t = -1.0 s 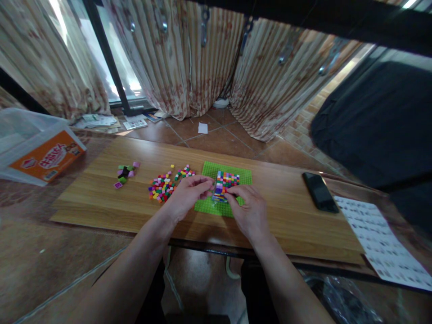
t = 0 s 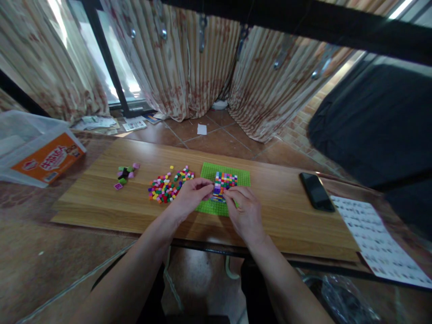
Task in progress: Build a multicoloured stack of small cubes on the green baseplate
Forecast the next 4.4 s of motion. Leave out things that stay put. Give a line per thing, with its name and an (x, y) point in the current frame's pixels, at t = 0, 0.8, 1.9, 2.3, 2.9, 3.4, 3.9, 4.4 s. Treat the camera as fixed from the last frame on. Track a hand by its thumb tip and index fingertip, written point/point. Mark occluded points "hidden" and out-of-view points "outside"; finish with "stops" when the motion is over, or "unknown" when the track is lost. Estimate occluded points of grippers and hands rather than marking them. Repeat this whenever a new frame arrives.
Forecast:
small yellow cube: hidden hidden hidden (209, 184) (226, 185) (234, 182) (235, 183) (231, 184)
left hand: (218, 188)/(216, 190) (180, 179)/(182, 175) (187, 178)/(191, 176) (210, 184)/(212, 178) (217, 190)/(217, 179) stops
right hand: (225, 194)/(221, 197) (233, 187)/(235, 176) (231, 188)/(233, 178) (227, 191)/(226, 181) (227, 189)/(224, 186) (237, 185)/(231, 181) (238, 186)/(233, 181) (235, 189)/(227, 185)

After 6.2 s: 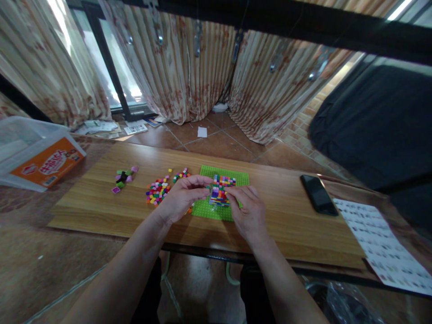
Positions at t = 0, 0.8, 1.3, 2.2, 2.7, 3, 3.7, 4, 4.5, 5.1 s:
small green cube: hidden hidden hidden hidden hidden hidden hidden hidden (220, 200) (231, 197)
left hand: (212, 193)/(213, 183) (211, 192)/(212, 183) (211, 193)/(212, 184) (211, 193)/(213, 184) (213, 193)/(214, 185) (214, 195)/(216, 186) (213, 194)/(214, 184) (214, 196)/(215, 185) (218, 202)/(223, 193) (212, 189)/(212, 187)
right hand: (227, 194)/(221, 192) (230, 193)/(227, 187) (229, 189)/(233, 180) (227, 189)/(233, 179) (226, 189)/(233, 179) (226, 188)/(233, 179) (235, 184)/(235, 180) (230, 194)/(225, 186) (222, 203)/(217, 200) (234, 201)/(232, 201)

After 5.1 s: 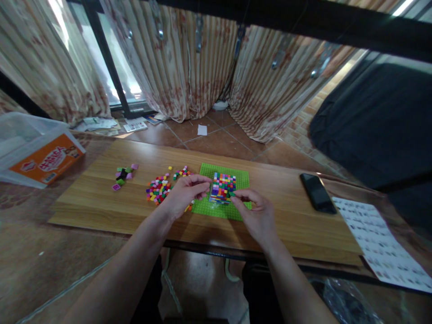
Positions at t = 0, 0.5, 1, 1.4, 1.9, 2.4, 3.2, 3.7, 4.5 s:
right hand: (234, 199)/(232, 199) (230, 200)/(229, 198) (228, 198)/(228, 198) (229, 196)/(226, 195) (228, 197)/(227, 194) (229, 195)/(226, 196) (229, 194)/(224, 198) (234, 191)/(230, 191) (227, 186)/(229, 182)

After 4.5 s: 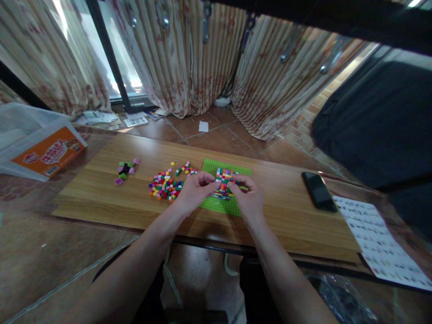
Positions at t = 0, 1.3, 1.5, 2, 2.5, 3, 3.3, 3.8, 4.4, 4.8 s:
small yellow cube: hidden hidden hidden hidden (222, 192) (238, 183) (233, 187) (230, 189) (230, 188) hidden
left hand: (222, 185)/(217, 184) (181, 189)/(189, 188) (182, 187)/(190, 188) (199, 179)/(197, 182) (222, 195)/(226, 184) (219, 183)/(219, 180) (213, 179)/(211, 179) (216, 183)/(215, 184) stops
right hand: (229, 183)/(231, 178) (242, 179)/(238, 181) (242, 179)/(237, 181) (238, 183)/(234, 181) (225, 196)/(217, 187) (240, 187)/(237, 186) (236, 190)/(233, 189) stops

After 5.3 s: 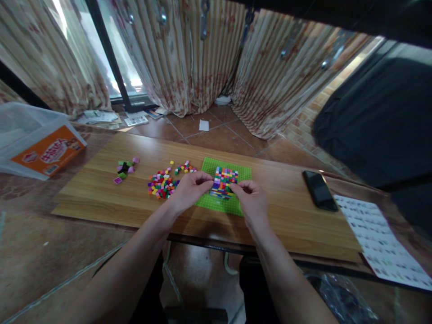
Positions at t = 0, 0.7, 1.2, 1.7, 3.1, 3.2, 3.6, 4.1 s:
small white cube: hidden hidden hidden hidden (236, 183) (233, 185) (231, 189) (229, 189)
left hand: (216, 184)/(215, 186) (208, 182)/(208, 184) (189, 202)/(195, 199) (194, 193)/(196, 197) (211, 179)/(209, 183) (212, 180)/(210, 183) stops
right hand: (231, 184)/(236, 189) (243, 178)/(244, 189) (244, 178)/(245, 187) (243, 178)/(243, 188) (239, 186)/(237, 186) (235, 189)/(233, 190) (232, 191)/(230, 193) (229, 190)/(229, 192)

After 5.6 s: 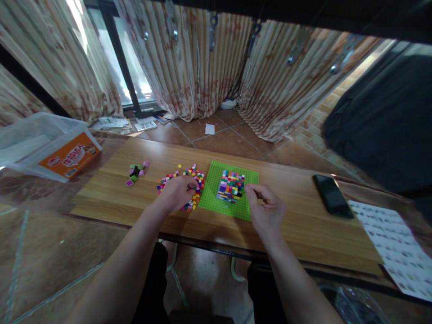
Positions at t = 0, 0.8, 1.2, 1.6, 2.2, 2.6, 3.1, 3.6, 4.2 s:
small magenta cube: hidden hidden hidden hidden hidden hidden (228, 197) (241, 192) (241, 190)
left hand: (193, 191)/(198, 191) (195, 185)/(199, 186) (200, 187)/(199, 184) (201, 190)/(200, 185) (198, 187)/(200, 187) (215, 188)/(217, 185) (228, 196)/(232, 191) (219, 180)/(216, 179) (222, 183)/(219, 183)
right hand: (248, 188)/(244, 190) (243, 190)/(239, 192) (242, 190)/(238, 192) (242, 190)/(238, 192) (242, 190)/(238, 192) (240, 191)/(235, 192) (230, 201)/(225, 197) (243, 193)/(241, 194) (242, 192)/(240, 189)

